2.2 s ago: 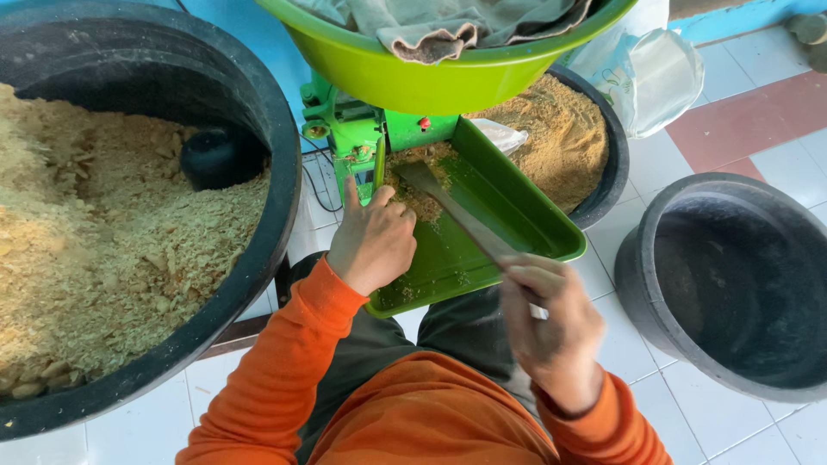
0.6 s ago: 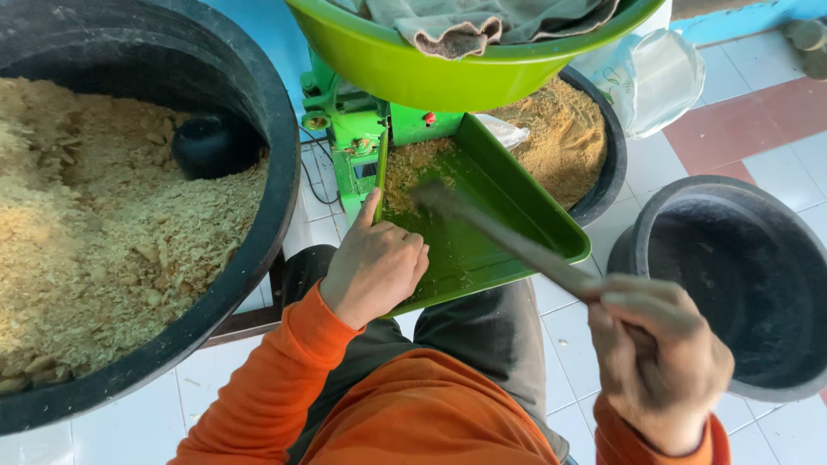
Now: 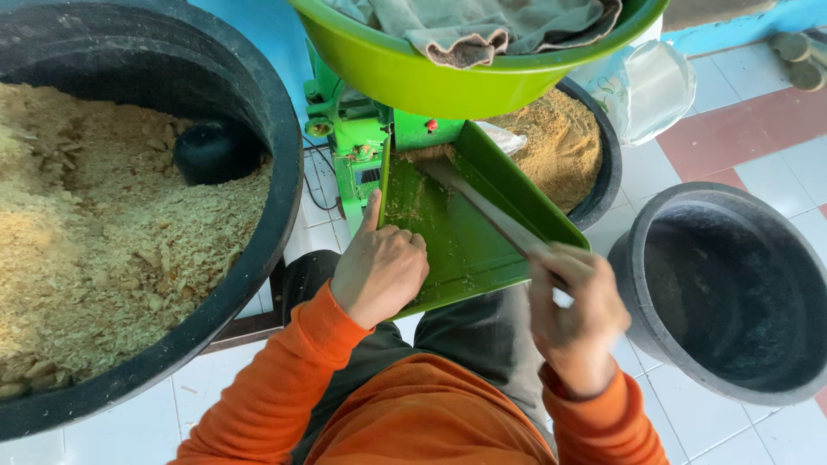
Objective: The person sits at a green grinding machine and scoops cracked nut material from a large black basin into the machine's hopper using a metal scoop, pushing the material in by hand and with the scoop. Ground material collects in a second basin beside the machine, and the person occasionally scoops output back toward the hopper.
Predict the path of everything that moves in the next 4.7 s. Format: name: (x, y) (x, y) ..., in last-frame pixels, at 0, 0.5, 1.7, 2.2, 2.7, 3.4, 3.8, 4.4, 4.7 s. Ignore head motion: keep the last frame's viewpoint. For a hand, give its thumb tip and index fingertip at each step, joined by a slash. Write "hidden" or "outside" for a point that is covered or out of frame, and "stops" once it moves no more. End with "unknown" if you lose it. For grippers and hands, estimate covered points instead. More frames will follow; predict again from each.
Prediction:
wooden spatula: (499, 221) (613, 241) (560, 214) (481, 233) (458, 209) (493, 194) (489, 195) (496, 225) (497, 211)
left hand: (420, 254)/(402, 265) (481, 243)/(470, 194) (390, 197)/(402, 167) (396, 176)/(402, 161) (409, 237)/(419, 218) (416, 244)/(417, 247) stops
right hand: (533, 253)/(546, 249) (719, 295)/(739, 305) (686, 238)/(691, 252) (520, 283)/(535, 266) (486, 258)/(496, 253) (534, 238)/(540, 229) (534, 246)/(545, 241) (547, 256)/(557, 251) (551, 251)/(562, 248)

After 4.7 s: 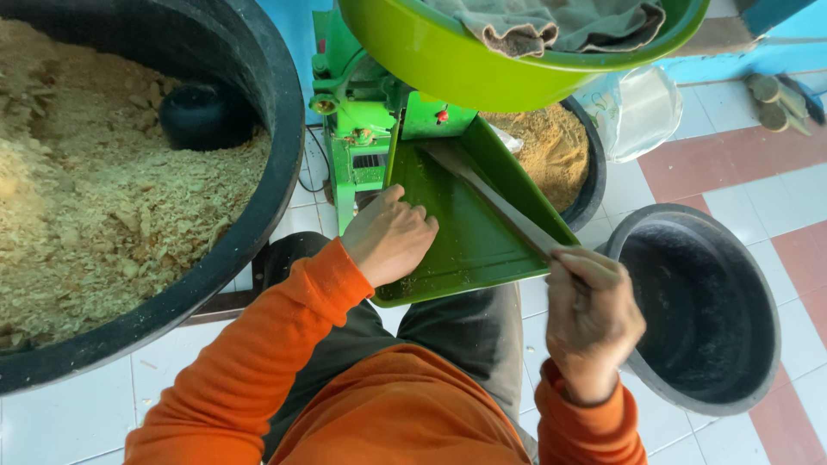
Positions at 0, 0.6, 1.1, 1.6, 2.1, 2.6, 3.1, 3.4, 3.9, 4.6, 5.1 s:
wooden spatula: (504, 208) (477, 205) (470, 192) (479, 208) (635, 257) (581, 269) (533, 236) (493, 188) (620, 223) outside (491, 140)
left hand: (414, 235)/(411, 237) (416, 232)/(412, 236) (417, 233)/(413, 235) (416, 232)/(411, 234) (472, 194)/(448, 159) (426, 189)/(414, 173) (443, 257)/(442, 230) (434, 265)/(433, 244) (442, 262)/(437, 242) (212, 298)/(191, 275) (89, 276)/(49, 257)
right hand: (552, 253)/(564, 250) (512, 257)/(528, 251) (488, 247)/(492, 234) (508, 249)/(517, 240) (740, 347)/(765, 354) (663, 335)/(685, 338) (624, 275)/(641, 269) (567, 223)/(577, 209) (735, 243)/(746, 233) (696, 332)/(704, 327) (593, 182)/(599, 184)

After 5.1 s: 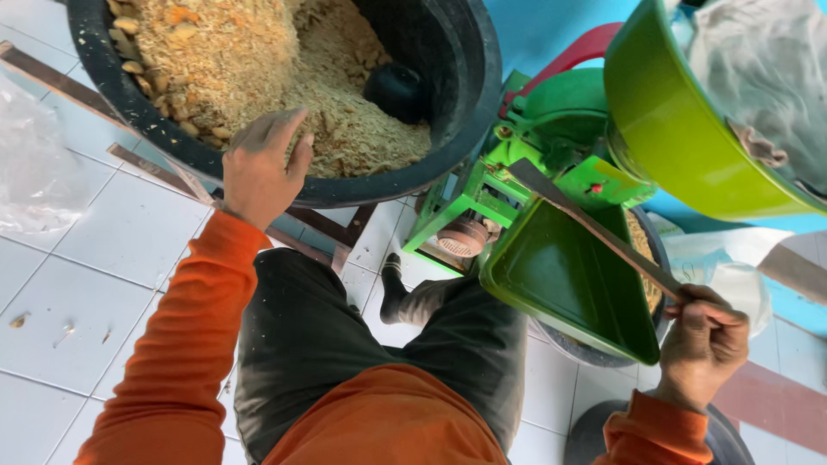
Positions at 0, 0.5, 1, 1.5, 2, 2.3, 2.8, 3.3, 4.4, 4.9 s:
wooden spatula: (605, 235) (581, 203) stops
black bowl with dark red interior: (397, 92) (397, 92) (394, 87) (391, 75) (338, 53) (394, 110) (398, 83) (363, 47) (369, 83) (366, 42)
left hand: (307, 137)/(303, 108) (309, 123)/(300, 100) (322, 137)/(311, 112) (362, 74)/(353, 62) (346, 85)/(335, 95) (346, 74)/(336, 83) (342, 5)/outside outside (320, 152)/(299, 122) (320, 130)/(287, 88)
right hand: (694, 308)/(698, 313) (535, 197)/(540, 170) (382, 116)/(366, 109) (366, 96)/(376, 65) (318, 36)/(321, 34) (378, 111)/(367, 93) (399, 87)/(392, 59) (369, 58)/(353, 20) (375, 106)/(367, 46) (375, 49)/outside

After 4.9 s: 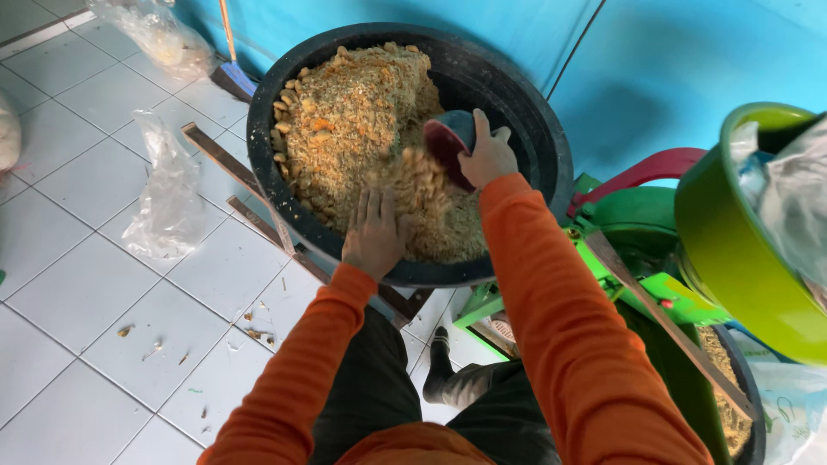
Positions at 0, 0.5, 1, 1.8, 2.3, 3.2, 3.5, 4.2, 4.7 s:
black bowl with dark red interior: (454, 147) (460, 157) (488, 204) (443, 174) (471, 198) (490, 168) (491, 175) (490, 165) (608, 288)
left hand: (406, 216)/(387, 181) (407, 228)/(383, 205) (410, 227)/(390, 199) (403, 229)/(383, 202) (404, 226)/(384, 201) (487, 154)/(452, 111) (527, 150)/(498, 106) (498, 107)/(494, 90) (580, 202)/(575, 201)
right hand: (461, 154)/(481, 106) (465, 176)/(443, 141) (487, 194)/(505, 175) (449, 183)/(440, 150) (478, 191)/(476, 172) (540, 152)/(501, 156) (540, 156)/(501, 161) (549, 153)/(504, 160) (700, 281)/(622, 256)

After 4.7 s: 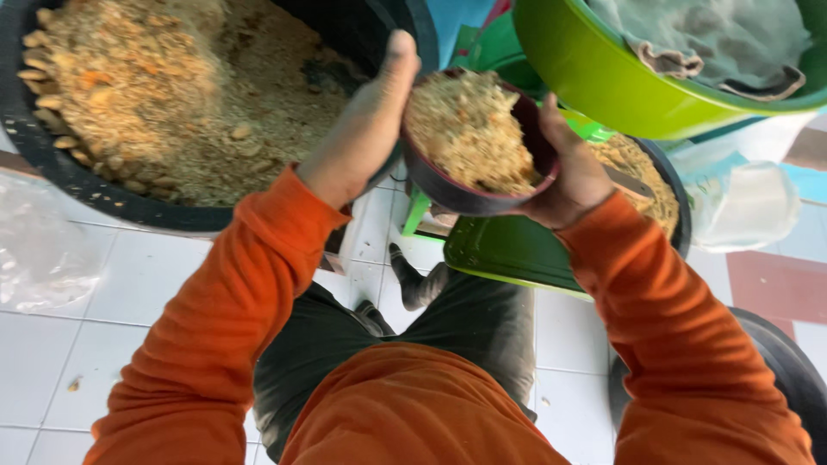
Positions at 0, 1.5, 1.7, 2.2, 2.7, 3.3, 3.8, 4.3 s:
black bowl with dark red interior: (478, 142) (578, 196) (589, 194) (597, 201) (556, 158) (266, 41) (301, 24) hidden
left hand: (394, 52)/(420, 57) (511, 161)/(524, 147) (521, 153)/(533, 132) (541, 177)/(542, 124) (503, 144)/(499, 109) (240, 57)/(252, 60) (282, 41)/(281, 45) (349, 22)/(341, 26)
right hand: (555, 95)/(484, 100) (553, 238)/(605, 187) (560, 247)/(618, 193) (576, 271)/(642, 222) (579, 269)/(657, 192) (694, 220)/(713, 198) (672, 252)/(690, 228) (654, 226)/(679, 213)

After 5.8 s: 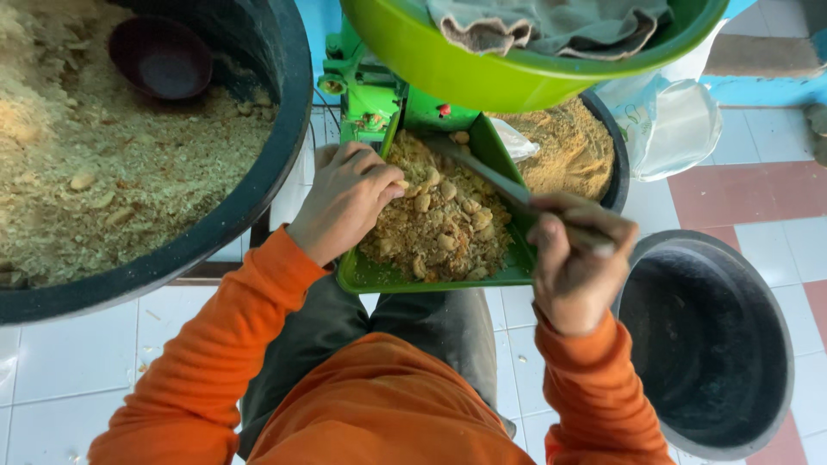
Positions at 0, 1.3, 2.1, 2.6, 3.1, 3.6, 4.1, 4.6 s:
wooden spatula: (510, 189) (492, 188) (547, 201) (478, 192) (570, 219) (509, 195) (507, 213) (475, 186)
left hand: (399, 194)/(396, 184) (390, 186)/(394, 175) (411, 238)/(409, 236) (405, 230)/(405, 213) (413, 238)/(410, 222) (416, 236)/(417, 217) (413, 230)/(411, 218) (409, 232)/(413, 218)
right hand: (555, 213)/(587, 215) (512, 235)/(543, 229) (585, 236)/(611, 236) (508, 253)/(537, 249) (645, 272)/(673, 273) (554, 251)/(583, 252) (550, 245)/(580, 245) (497, 231)/(522, 226)

